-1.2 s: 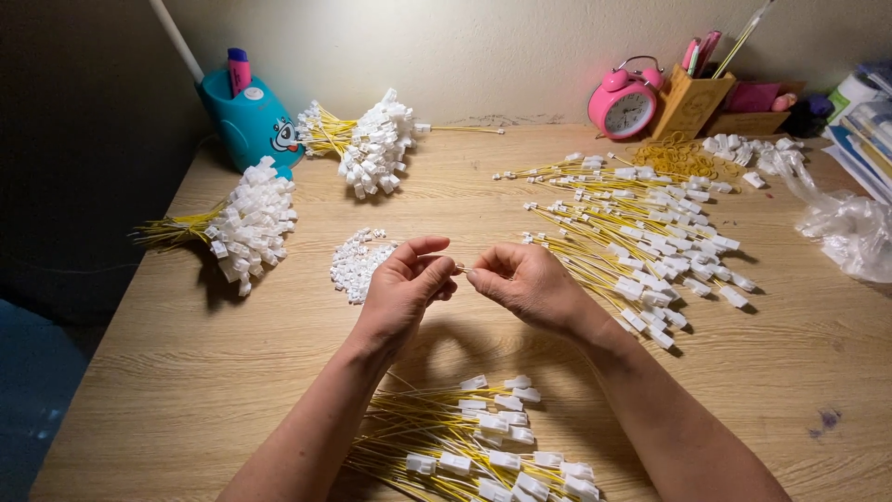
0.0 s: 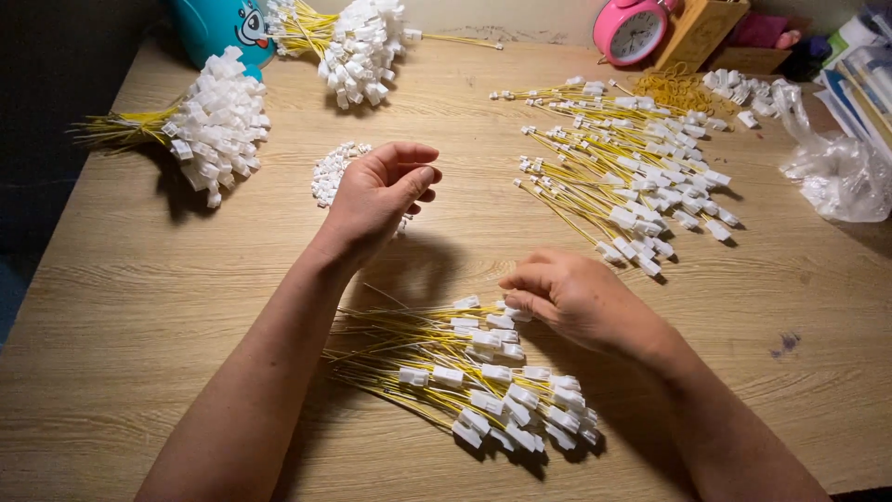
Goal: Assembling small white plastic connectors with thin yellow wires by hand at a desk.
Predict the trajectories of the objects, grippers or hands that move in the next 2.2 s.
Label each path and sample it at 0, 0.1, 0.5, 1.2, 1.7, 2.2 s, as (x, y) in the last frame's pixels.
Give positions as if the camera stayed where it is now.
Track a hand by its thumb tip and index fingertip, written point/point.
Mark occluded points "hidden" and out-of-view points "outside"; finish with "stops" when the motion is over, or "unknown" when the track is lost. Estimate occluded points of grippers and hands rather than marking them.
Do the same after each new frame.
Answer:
yellow wire with white connector: (435, 308) (435, 308) (431, 308) (527, 195) (493, 220) (479, 206)
left hand: (433, 171)/(436, 154) (439, 175)/(443, 159) (450, 181)/(453, 165) (452, 197)/(460, 195) (450, 205)/(456, 201) (410, 175)/(408, 152)
right hand: (506, 298)/(503, 294) (506, 292)/(499, 291) (463, 308)/(474, 302) (571, 202)/(564, 196) (497, 200)/(494, 190) (462, 191)/(461, 200)

